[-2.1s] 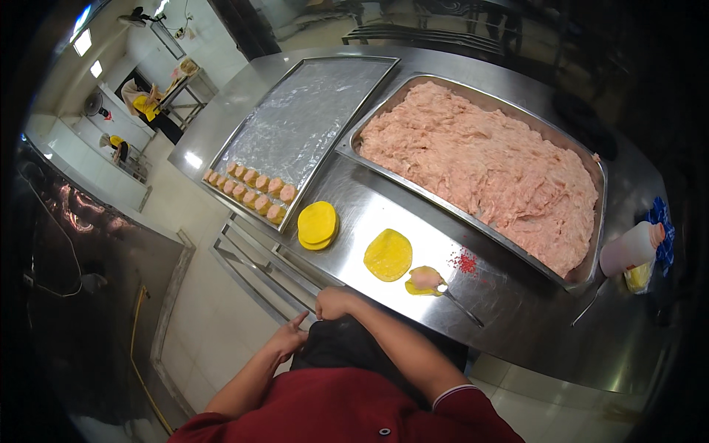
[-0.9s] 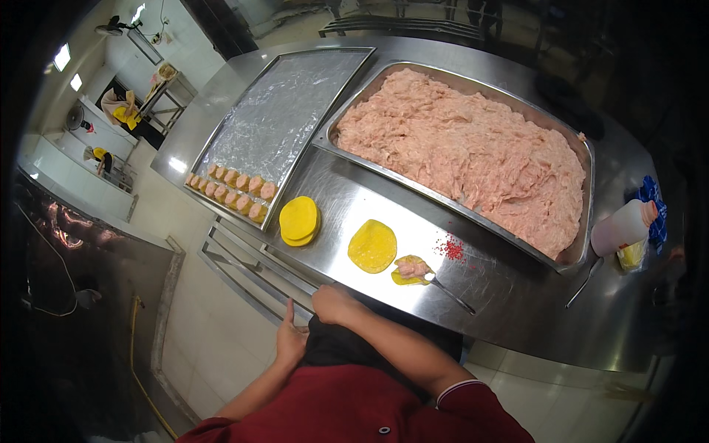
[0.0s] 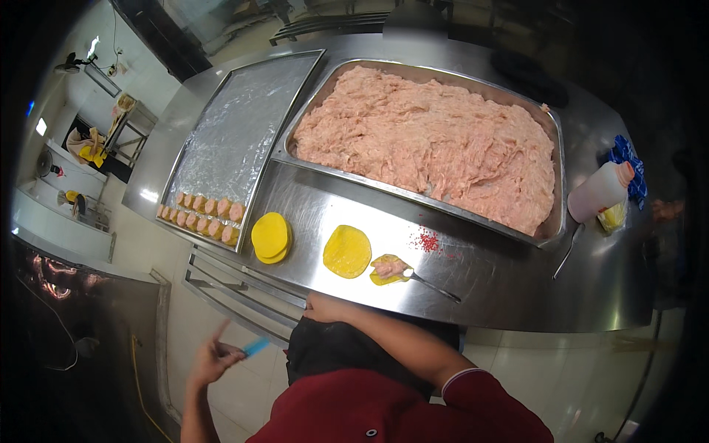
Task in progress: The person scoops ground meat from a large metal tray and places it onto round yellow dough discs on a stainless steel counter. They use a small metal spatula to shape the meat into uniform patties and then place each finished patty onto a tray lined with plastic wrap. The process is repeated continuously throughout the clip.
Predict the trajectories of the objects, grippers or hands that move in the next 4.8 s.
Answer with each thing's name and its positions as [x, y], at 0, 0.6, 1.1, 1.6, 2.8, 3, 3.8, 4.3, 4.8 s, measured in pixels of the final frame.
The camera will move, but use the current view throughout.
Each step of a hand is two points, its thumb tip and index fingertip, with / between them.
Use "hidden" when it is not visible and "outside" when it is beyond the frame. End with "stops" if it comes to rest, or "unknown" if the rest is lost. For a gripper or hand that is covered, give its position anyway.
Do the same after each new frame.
blue lighter: [256, 347] [463, 273] [497, 293] [622, 288] hidden hidden hidden hidden hidden
small metal spatula: [431, 285] [431, 285] [431, 285] [431, 285] [432, 274] [405, 280] [415, 295] [430, 301] [390, 292]
meat dumpling in yellow wrapper: [388, 269] [388, 269] [388, 269] [388, 269] [408, 243] [372, 260] [357, 269] [356, 275] [356, 289]
left hand: [241, 357]/[225, 319] [435, 275]/[441, 219] [419, 282]/[440, 231] [316, 256]/[324, 234] [358, 268]/[371, 244] [382, 290]/[381, 275] [377, 284]/[374, 262] [381, 280]/[371, 268] [380, 299]/[378, 283]
right hand: [302, 313]/[310, 312] [366, 362]/[371, 360] [515, 299]/[513, 288] [631, 296]/[628, 289] [433, 283]/[435, 275] [418, 296]/[409, 274] [431, 311]/[422, 290] [434, 303]/[438, 292] [391, 289]/[415, 294]

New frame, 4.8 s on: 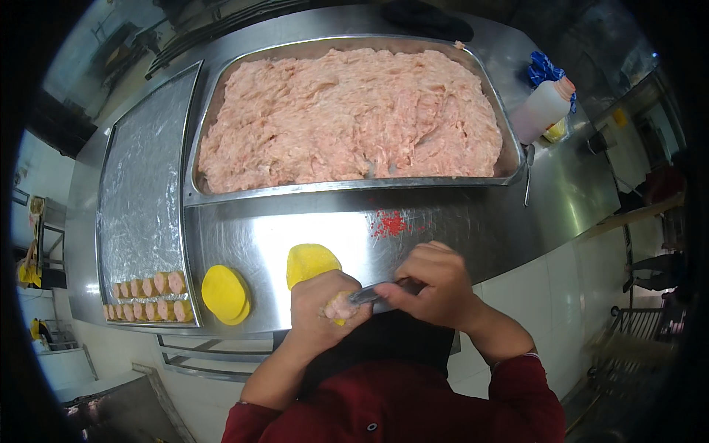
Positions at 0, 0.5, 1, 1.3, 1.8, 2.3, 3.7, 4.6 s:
small metal spatula: [376, 292] [376, 303] [377, 295] [383, 285] [371, 310] [379, 307] [370, 320] [395, 303]
meat dumpling in yellow wrapper: [341, 307] [352, 311] [339, 312] [343, 296] [346, 316] [345, 315] [349, 325] [363, 311]
left hand: [369, 304]/[360, 290] [379, 313]/[369, 301] [372, 307]/[359, 298] [371, 306]/[359, 264] [375, 318]/[366, 308] [378, 314]/[365, 305] [375, 328]/[369, 315] [378, 320]/[376, 296]
right hand: [378, 290]/[404, 283] [381, 302]/[405, 291] [379, 292]/[400, 289] [384, 284]/[404, 280] [375, 304]/[400, 295] [380, 298]/[399, 292] [376, 313]/[397, 304] [395, 293]/[410, 291]

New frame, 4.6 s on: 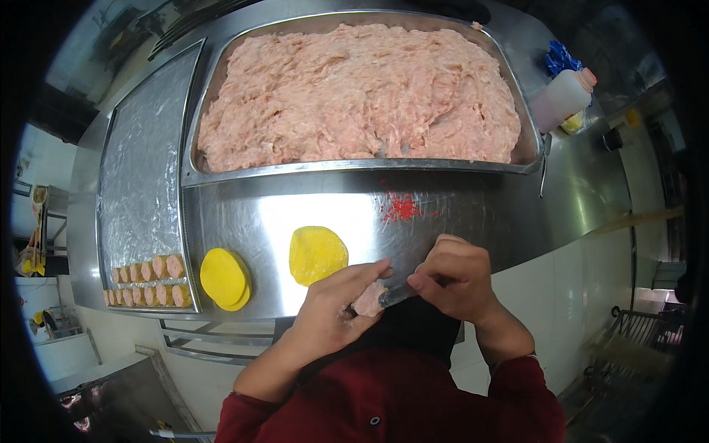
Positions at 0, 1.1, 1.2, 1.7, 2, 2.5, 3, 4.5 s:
small metal spatula: [403, 291] [416, 253] [426, 241] [451, 218] [445, 231] [404, 279] [418, 291] [408, 295]
meat dumpling in yellow wrapper: [369, 299] [349, 292] [347, 289] [350, 299] [361, 293] [366, 299] [369, 301] [362, 298]
left hand: [385, 309]/[383, 285] [380, 302]/[372, 276] [378, 302]/[370, 269] [384, 308]/[370, 286] [395, 301]/[381, 287] [394, 300]/[381, 284] [394, 310]/[389, 292] [388, 304]/[386, 283]
right hand: [403, 282]/[419, 280] [413, 255]/[420, 251] [425, 244]/[430, 238] [461, 224]/[459, 210] [450, 241]/[444, 230] [415, 276]/[410, 264] [418, 288]/[432, 278] [408, 292]/[429, 282]

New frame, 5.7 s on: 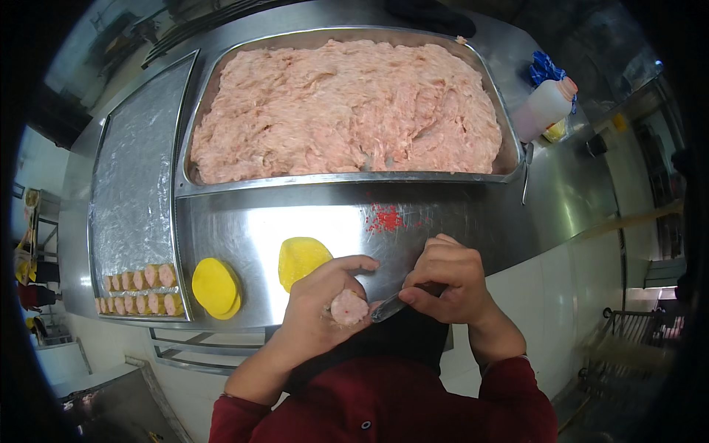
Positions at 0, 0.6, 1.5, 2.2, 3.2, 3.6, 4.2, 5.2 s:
small metal spatula: [398, 302] [387, 278] [439, 252] [440, 253] hidden hidden hidden [432, 225]
meat dumpling in yellow wrapper: [349, 307] [342, 307] [245, 250] [253, 251] [98, 266] [111, 279] [100, 287] hidden
left hand: [374, 308]/[369, 291] [368, 310]/[360, 286] [264, 272]/[250, 240] [258, 262]/[248, 238] [106, 273]/[95, 258] [116, 288]/[109, 275] [101, 278]/[89, 260] [329, 289]/[319, 274]
right hand: [394, 299]/[412, 289] [388, 274]/[408, 269] [437, 247]/[445, 251] [436, 246]/[444, 250] [462, 213]/[462, 221] [463, 203]/[463, 213] [465, 208]/[465, 221] [429, 232]/[435, 222]

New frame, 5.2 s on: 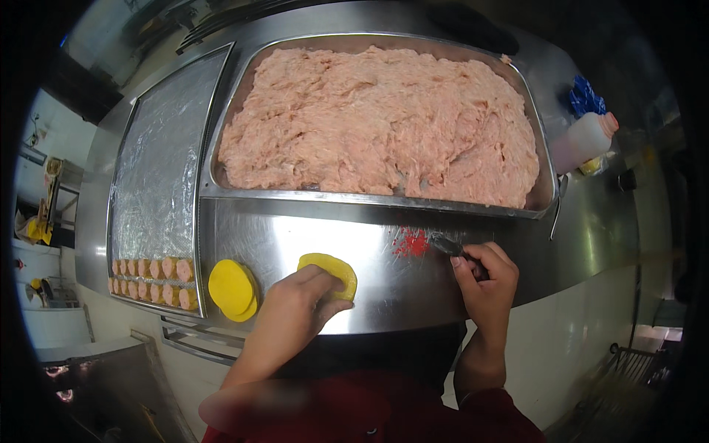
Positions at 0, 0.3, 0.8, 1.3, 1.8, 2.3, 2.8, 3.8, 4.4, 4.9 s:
small metal spatula: [459, 251] [458, 251] [444, 250] [424, 235] [427, 238] [428, 230] [440, 234] [516, 188] [470, 93] [472, 125]
round yellow dough disc: [329, 276] [330, 279] [325, 279] [287, 266] [254, 254] [268, 242] [283, 231] [336, 282] [385, 278] [399, 287]
left hand: [347, 304]/[338, 289] [338, 305]/[330, 289] [319, 297]/[316, 292] [267, 249]/[269, 245] [226, 251]/[243, 240] [250, 235]/[266, 223] [261, 236]/[281, 232] [321, 270]/[335, 259] [378, 277]/[378, 245] [393, 289]/[374, 228]
right hand: [454, 259]/[462, 250] [452, 259]/[460, 250] [444, 261]/[449, 252] [429, 248]/[434, 245] [434, 252]/[434, 247] [432, 242]/[434, 239] [437, 243]/[441, 236] [529, 209]/[526, 191] [489, 110]/[486, 105] [488, 140]/[483, 133]

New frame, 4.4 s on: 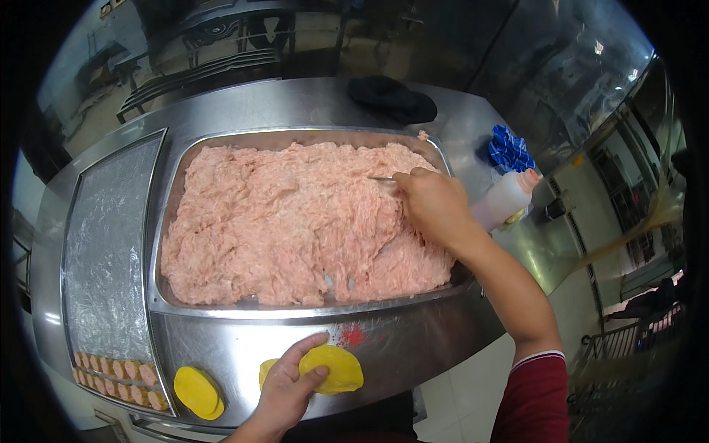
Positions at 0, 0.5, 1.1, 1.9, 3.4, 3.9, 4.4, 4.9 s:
small metal spatula: [389, 179] [392, 213] [408, 223] [407, 232] [405, 243] [387, 275] [388, 306] [351, 361]
round yellow dough disc: [331, 369] [346, 376] [379, 361] [325, 378] [315, 371] [318, 367] [323, 364] [330, 359]
scoop of ground meat: hidden hidden hidden hidden [387, 250] [370, 281] [363, 306] [320, 356]
left hand: [325, 367]/[320, 337] [340, 378]/[313, 324] [371, 361]/[356, 316] [318, 379]/[288, 321] [310, 374]/[288, 317] [311, 368]/[292, 311] [319, 370]/[313, 326] [282, 382]/[300, 321]
right hand: [408, 194]/[405, 188] [409, 225]/[403, 218] [426, 236]/[424, 232] [425, 237]/[420, 231] [416, 246]/[415, 247] [397, 279]/[394, 275] [392, 320]/[380, 308] [363, 369]/[352, 360]

